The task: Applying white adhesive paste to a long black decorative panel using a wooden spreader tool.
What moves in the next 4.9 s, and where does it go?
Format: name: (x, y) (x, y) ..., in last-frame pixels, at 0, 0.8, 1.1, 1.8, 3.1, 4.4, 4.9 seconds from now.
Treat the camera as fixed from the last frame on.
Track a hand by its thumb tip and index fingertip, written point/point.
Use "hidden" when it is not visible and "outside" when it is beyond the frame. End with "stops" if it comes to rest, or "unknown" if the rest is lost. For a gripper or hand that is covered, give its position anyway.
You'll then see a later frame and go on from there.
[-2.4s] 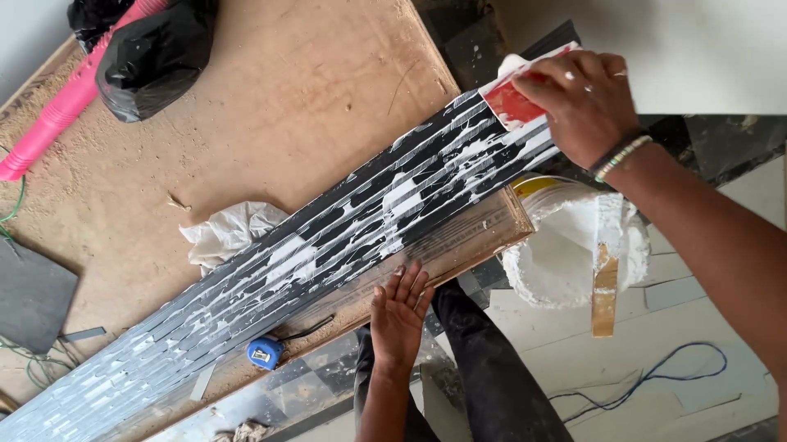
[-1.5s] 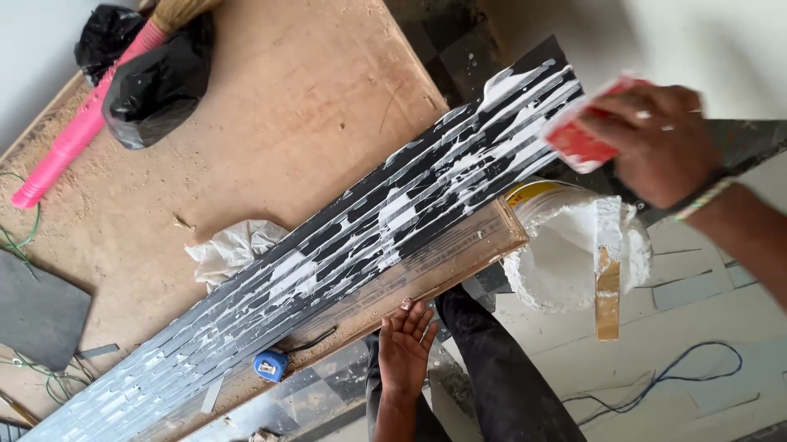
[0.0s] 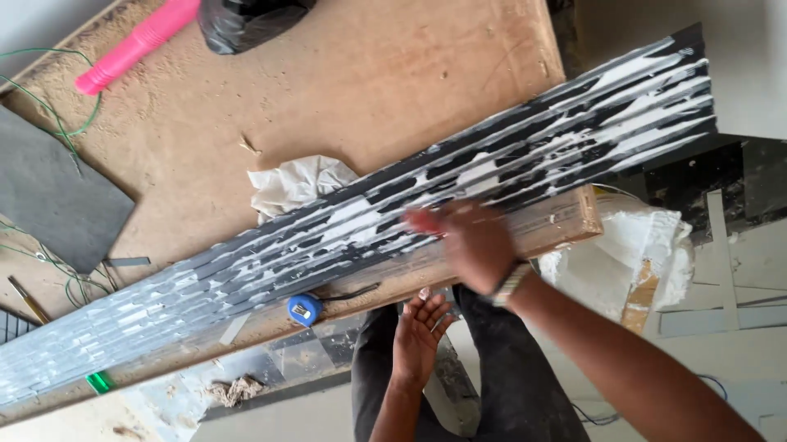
red flat spreader card: (425, 222) (391, 274) (430, 218) (359, 292) (216, 261) (50, 389) (30, 377)
right hand: (451, 220)/(414, 214) (418, 281)/(403, 256) (440, 244)/(430, 214) (388, 293)/(382, 283) (227, 287)/(216, 264) (77, 399)/(44, 386) (47, 388)/(28, 375)

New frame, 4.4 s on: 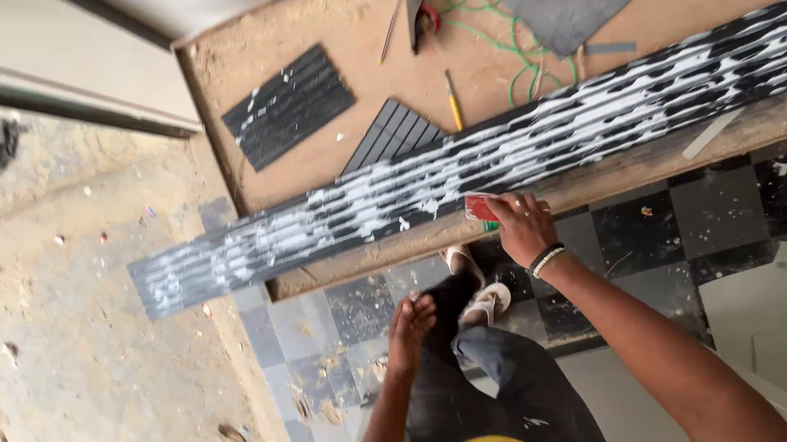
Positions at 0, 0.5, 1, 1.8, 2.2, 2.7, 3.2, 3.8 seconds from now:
red flat spreader card: (482, 207) (421, 213) (384, 246) (273, 279) (293, 270) (250, 293) (215, 312) (155, 299)
left hand: (402, 309)/(414, 296) (319, 358)/(334, 349) (265, 337)/(282, 332) (130, 342)/(183, 318) (115, 321)/(152, 301) (214, 289)/(237, 281) (179, 321)/(213, 296) (129, 330)/(168, 305)
right hand: (510, 222)/(495, 194) (439, 227)/(430, 205) (397, 259)/(386, 232) (288, 294)/(263, 277) (305, 282)/(289, 262) (211, 283)/(199, 270) (218, 296)/(202, 288) (177, 317)/(147, 303)

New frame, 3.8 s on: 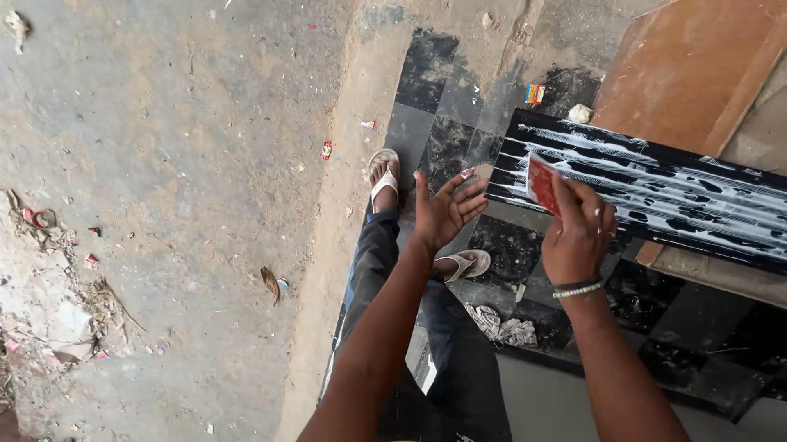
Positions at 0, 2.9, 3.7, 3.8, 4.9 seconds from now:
red flat spreader card: (545, 184) outside outside outside outside
left hand: (413, 175)/(472, 174) outside outside outside outside
right hand: (554, 222)/(547, 186) outside outside outside outside

